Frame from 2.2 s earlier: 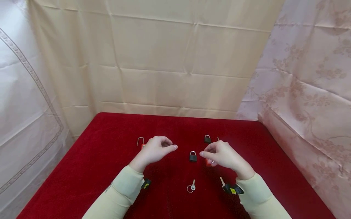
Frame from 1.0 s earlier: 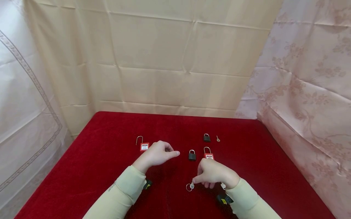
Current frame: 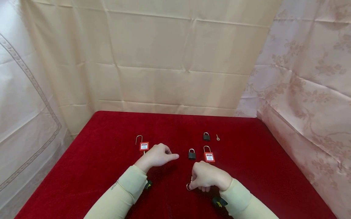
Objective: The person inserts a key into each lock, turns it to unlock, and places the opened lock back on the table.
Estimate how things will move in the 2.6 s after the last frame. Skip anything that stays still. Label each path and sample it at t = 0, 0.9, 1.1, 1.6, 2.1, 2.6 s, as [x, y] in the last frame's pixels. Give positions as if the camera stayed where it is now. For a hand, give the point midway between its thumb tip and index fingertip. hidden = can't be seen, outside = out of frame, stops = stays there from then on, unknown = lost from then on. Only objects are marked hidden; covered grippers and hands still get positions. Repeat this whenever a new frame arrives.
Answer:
silver key with ring: [190, 185] [190, 183] [190, 180] [193, 160] [197, 155] hidden
left hand: [175, 158] [174, 154] [173, 152] [172, 147] [170, 146] unknown
right hand: [192, 188] [193, 186] [193, 183] [194, 164] [198, 155] unknown

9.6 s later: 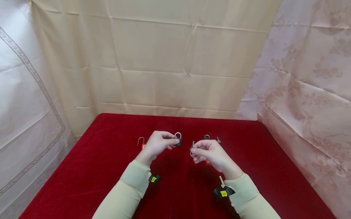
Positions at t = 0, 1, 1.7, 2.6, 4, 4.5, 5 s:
silver key with ring: [192, 149] [186, 156] stops
right hand: [193, 151] [186, 158] [185, 160] [185, 159] [184, 159] [184, 158] [184, 156]

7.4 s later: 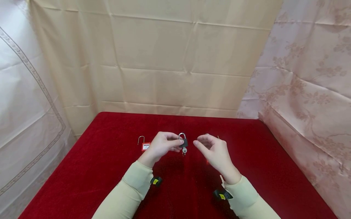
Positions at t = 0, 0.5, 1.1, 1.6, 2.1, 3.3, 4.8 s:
right hand: [196, 142] [193, 146] [186, 152] stops

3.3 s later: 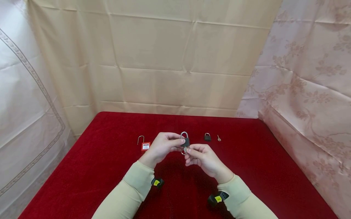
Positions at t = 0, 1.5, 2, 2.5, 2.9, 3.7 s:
right hand: [186, 152] [186, 152] [186, 151] [186, 151] [189, 147] [195, 128]

